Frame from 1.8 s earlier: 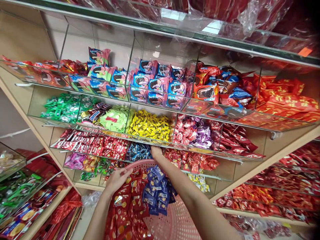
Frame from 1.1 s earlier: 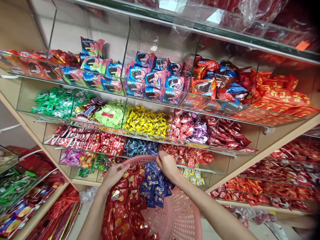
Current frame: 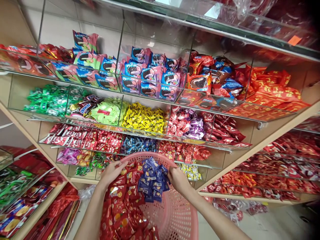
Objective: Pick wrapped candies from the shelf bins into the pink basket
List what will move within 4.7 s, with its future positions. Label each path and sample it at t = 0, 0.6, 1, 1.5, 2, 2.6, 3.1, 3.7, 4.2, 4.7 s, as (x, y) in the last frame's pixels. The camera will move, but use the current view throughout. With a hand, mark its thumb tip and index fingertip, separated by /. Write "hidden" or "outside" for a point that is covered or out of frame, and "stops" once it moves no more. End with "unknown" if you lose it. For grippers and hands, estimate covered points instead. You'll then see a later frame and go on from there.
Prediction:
blue wrapped candy: hidden hidden hidden hidden (147, 143) (170, 167) (168, 168) hidden hidden hidden
right hand: (170, 172)/(170, 175) (159, 157)/(160, 158) unknown

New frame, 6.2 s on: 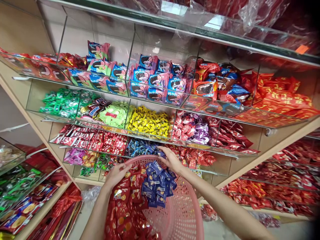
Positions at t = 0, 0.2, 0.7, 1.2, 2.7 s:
blue wrapped candy: (161, 153) (168, 160) (165, 160) (163, 164) hidden
right hand: (160, 158)/(157, 148) (165, 163)/(163, 156) (163, 162)/(161, 157) (163, 161)/(162, 159) (162, 173)/(158, 162)

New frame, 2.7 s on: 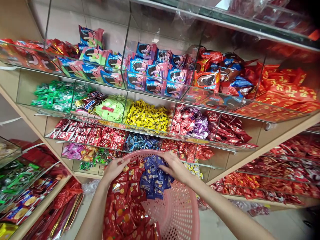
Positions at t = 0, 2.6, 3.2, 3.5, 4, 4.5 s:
right hand: (161, 167)/(156, 156) (152, 141)/(150, 138) (178, 199)/(172, 193) (171, 189)/(170, 188) (171, 208)/(169, 204) (172, 203)/(168, 198)

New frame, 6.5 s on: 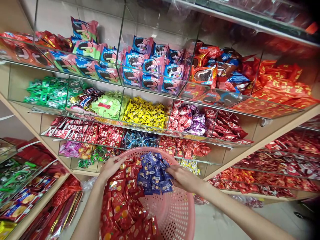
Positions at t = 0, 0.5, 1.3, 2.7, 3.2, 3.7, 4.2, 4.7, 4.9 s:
blue wrapped candy: hidden hidden hidden hidden hidden hidden (162, 168) (168, 177) (167, 177)
right hand: (173, 178)/(167, 173) (171, 183)/(166, 183) (167, 177)/(166, 178) (141, 132)/(143, 131) unknown

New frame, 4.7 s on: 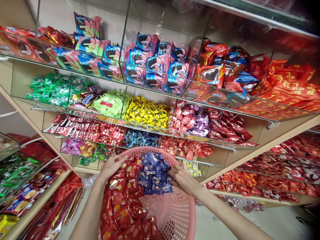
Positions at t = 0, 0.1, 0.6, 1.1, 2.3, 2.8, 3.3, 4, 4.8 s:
blue wrapped candy: hidden hidden hidden hidden hidden (156, 160) (165, 173) (164, 174) hidden
right hand: (171, 180)/(170, 177) (170, 178)/(171, 177) (170, 173)/(169, 175) (163, 168)/(167, 166) (145, 131)/(142, 129) (157, 163)/(155, 156) (165, 179)/(166, 172) (165, 178)/(166, 172) (178, 179)/(180, 168)

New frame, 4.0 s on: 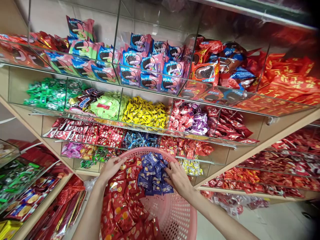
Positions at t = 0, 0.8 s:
right hand: (166, 178)/(166, 173) (178, 180)/(180, 168)

